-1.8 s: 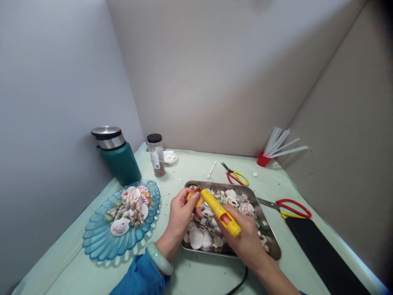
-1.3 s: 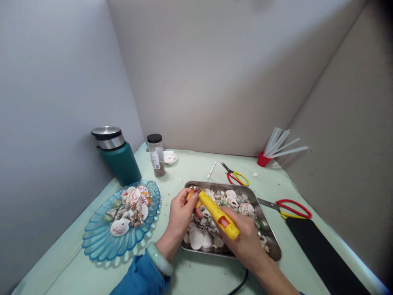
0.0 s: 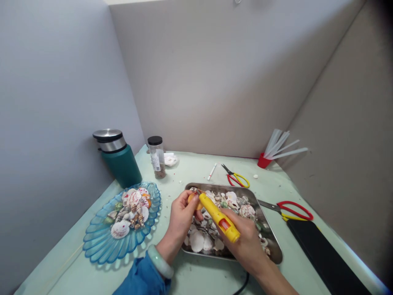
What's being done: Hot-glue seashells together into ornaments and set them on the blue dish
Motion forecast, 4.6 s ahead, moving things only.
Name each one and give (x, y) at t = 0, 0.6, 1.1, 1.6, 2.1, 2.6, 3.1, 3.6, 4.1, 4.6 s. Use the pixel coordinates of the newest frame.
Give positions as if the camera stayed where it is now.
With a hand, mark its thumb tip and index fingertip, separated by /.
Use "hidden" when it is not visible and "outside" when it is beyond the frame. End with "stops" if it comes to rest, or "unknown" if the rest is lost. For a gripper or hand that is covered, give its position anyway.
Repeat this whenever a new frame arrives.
yellow hot glue gun: (219, 217) (220, 216) (221, 216) (221, 217) (221, 215) (215, 212) (219, 229) stops
orange seashell ornament: (195, 198) (192, 198) (194, 198) (194, 198) (192, 197) (191, 197) (205, 209) (212, 215) (212, 217) (216, 218)
left hand: (199, 194)/(200, 199) (195, 192)/(195, 195) (196, 193)/(197, 195) (199, 195)/(198, 199) (193, 191)/(196, 195) (193, 191)/(193, 195) (211, 204)/(207, 206) (212, 205)/(211, 202) (212, 208)/(213, 208) (219, 213)/(214, 206)
right hand: (221, 224)/(215, 217) (221, 222)/(216, 216) (221, 222)/(217, 216) (220, 221)/(216, 217) (221, 222)/(216, 216) (214, 222)/(213, 212) (223, 207)/(219, 210) (225, 214)/(225, 222) (224, 214)/(227, 224) (228, 215)/(226, 221)

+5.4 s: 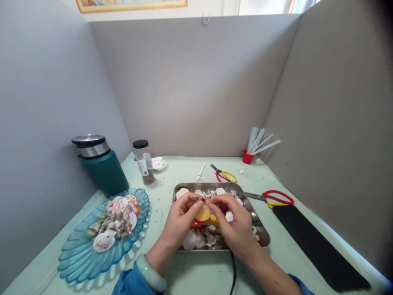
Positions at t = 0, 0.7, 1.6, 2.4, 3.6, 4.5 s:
yellow hot glue gun: (209, 221) (209, 221) (200, 216) (234, 195) (223, 208) (223, 209)
orange seashell ornament: (203, 210) (203, 210) (188, 198) stops
left hand: (204, 201)/(203, 201) (205, 203)/(206, 202) (186, 190)/(189, 191) (188, 190)/(191, 189) (189, 191)/(193, 190) (188, 192)/(190, 195)
right hand: (213, 206)/(213, 204) (212, 206)/(213, 212) (205, 225)/(204, 212) (223, 204)/(217, 197) (213, 222)/(210, 214) (213, 221)/(210, 212)

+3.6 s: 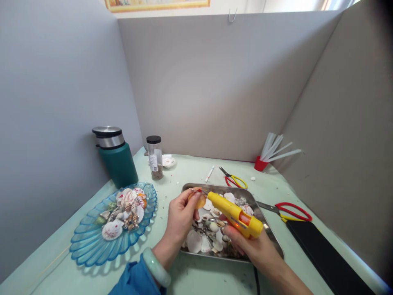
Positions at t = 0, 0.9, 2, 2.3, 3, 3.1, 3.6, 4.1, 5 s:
yellow hot glue gun: (235, 215) (235, 215) (235, 214) (234, 215) (235, 214) (235, 215) (243, 209) (240, 210) (236, 207)
right hand: (224, 228)/(220, 219) (224, 227)/(220, 216) (223, 226)/(219, 217) (223, 227)/(218, 218) (223, 226)/(220, 218) (223, 226)/(220, 218) (232, 218)/(224, 217) (229, 219)/(223, 219) (226, 214)/(224, 215)

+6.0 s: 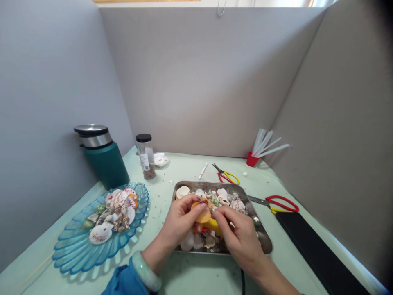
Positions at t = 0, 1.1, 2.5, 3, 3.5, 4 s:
orange seashell ornament: (202, 211) (203, 212) (210, 218) (209, 220) (210, 223) (209, 225)
left hand: (207, 204)/(207, 206) (208, 206)/(210, 206) (209, 212)/(210, 211) stops
right hand: (215, 214)/(213, 224) (214, 216)/(218, 227) (222, 218)/(217, 216) (221, 217)/(218, 212) (221, 215)/(218, 209) (220, 216)/(216, 212)

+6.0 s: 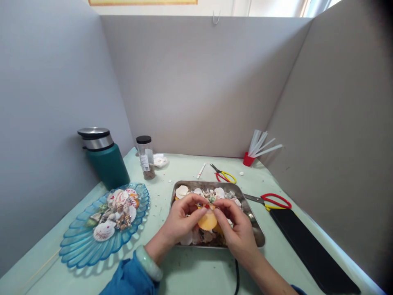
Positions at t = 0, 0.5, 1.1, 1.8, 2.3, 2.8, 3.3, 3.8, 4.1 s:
orange seashell ornament: (207, 218) (206, 217) (207, 215) (207, 214) (208, 215) (208, 216) (206, 213) stops
left hand: (208, 209)/(207, 205) (208, 208)/(207, 202) (208, 205)/(207, 205) (208, 205)/(206, 205) (209, 208)/(208, 208) (209, 208)/(208, 209) (204, 201)/(206, 200) (207, 218)/(211, 190) (206, 222)/(210, 189)
right hand: (217, 211)/(214, 206) (217, 210)/(214, 205) (217, 211)/(214, 205) (214, 211)/(213, 206) (216, 211)/(214, 206) (216, 211)/(212, 210) (212, 219)/(208, 209) (206, 222)/(208, 205) (207, 221)/(210, 199)

